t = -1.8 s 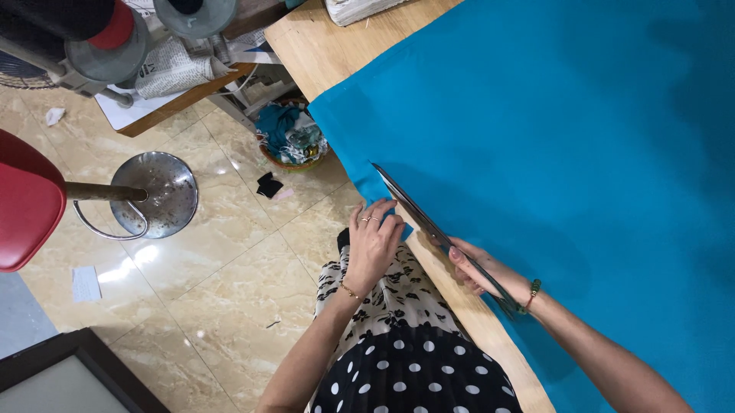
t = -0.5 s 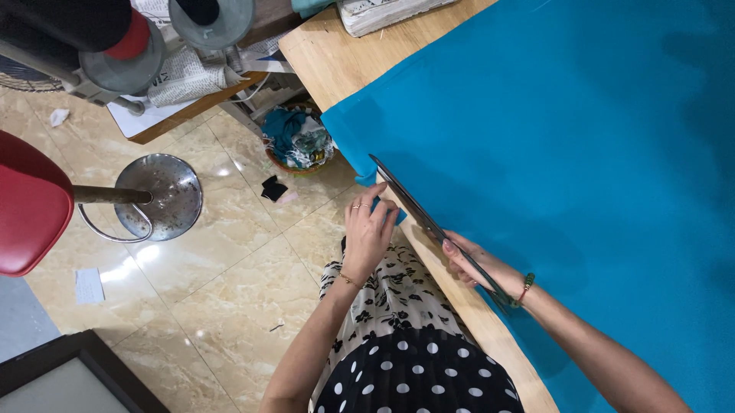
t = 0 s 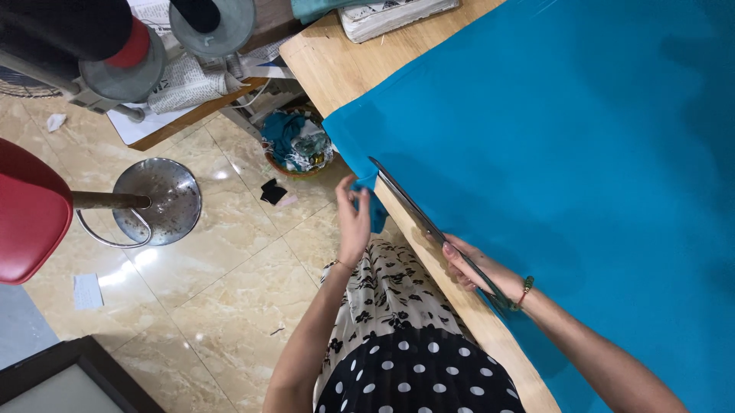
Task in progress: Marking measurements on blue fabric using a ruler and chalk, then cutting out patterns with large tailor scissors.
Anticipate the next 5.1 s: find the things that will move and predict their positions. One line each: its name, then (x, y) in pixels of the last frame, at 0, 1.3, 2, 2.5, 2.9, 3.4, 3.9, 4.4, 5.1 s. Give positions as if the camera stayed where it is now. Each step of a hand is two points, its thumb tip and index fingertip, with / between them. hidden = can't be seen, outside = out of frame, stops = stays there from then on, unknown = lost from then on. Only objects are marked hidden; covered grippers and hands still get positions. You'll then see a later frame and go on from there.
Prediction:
large tailor scissors: (436, 234) (434, 229) (429, 219) (429, 215) (424, 209) (423, 206) (422, 204) (417, 202) (414, 204)
blue fabric offcut strip: (365, 189) (371, 190) (374, 191) (375, 191) (377, 192) (381, 192) (383, 192) stops
left hand: (360, 189)/(352, 177) (375, 202)/(372, 204) (378, 203)/(376, 204) (379, 204)/(376, 206) (380, 205)/(377, 206) (385, 206)/(382, 206) (387, 208)/(385, 206) (392, 211)/(389, 210) (396, 215)/(390, 219)
right hand: (448, 247)/(434, 237) (443, 241)/(433, 238) (435, 231)/(422, 225) (437, 228)/(420, 220) (433, 223)/(435, 211) (430, 217)/(414, 214) (427, 217)/(412, 214) (420, 212)/(407, 211) (419, 215)/(416, 207)

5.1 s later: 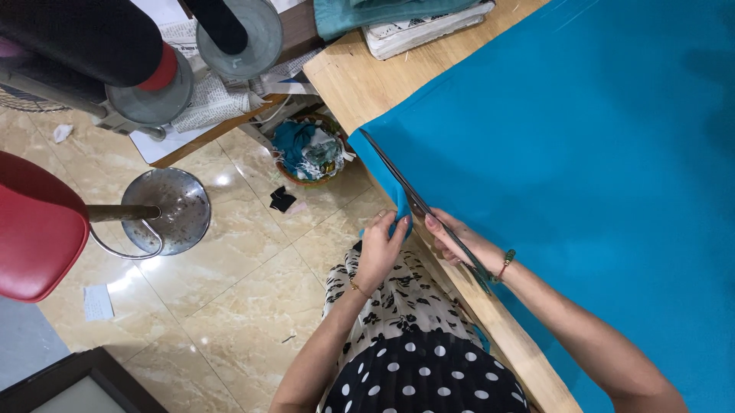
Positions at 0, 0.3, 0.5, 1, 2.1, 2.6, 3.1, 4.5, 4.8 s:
large tailor scissors: (424, 208) (424, 208) (424, 206) (429, 207) (456, 270) (448, 292) (454, 310) (393, 266) (392, 260)
blue fabric offcut strip: (397, 197) (398, 197) (400, 198) (403, 198) (303, 168) (306, 146) (342, 121) (366, 147) (366, 147)
left hand: (407, 219)/(401, 223) (408, 220)/(401, 224) (410, 220)/(404, 224) (410, 221)/(404, 225) (294, 121)/(287, 128) (299, 116)/(292, 119) (335, 105)/(331, 107) (348, 168)/(348, 139) (379, 194)/(392, 184)
right hand: (430, 219)/(426, 211) (431, 219)/(432, 210) (431, 218)/(431, 210) (431, 219)/(418, 219) (462, 288)/(452, 267) (451, 312)/(451, 285) (452, 332)/(448, 306) (386, 277)/(391, 262) (383, 273)/(388, 257)

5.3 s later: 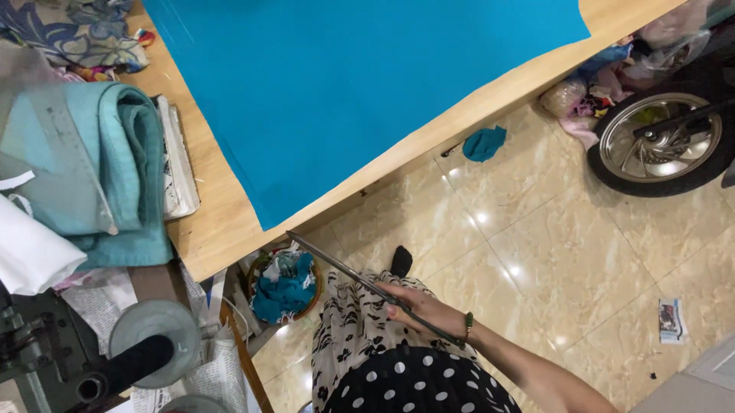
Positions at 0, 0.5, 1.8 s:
large tailor scissors: (374, 288) (382, 279) (349, 280)
right hand: (385, 310)/(375, 287) (396, 295)/(380, 277) (356, 293)/(344, 286)

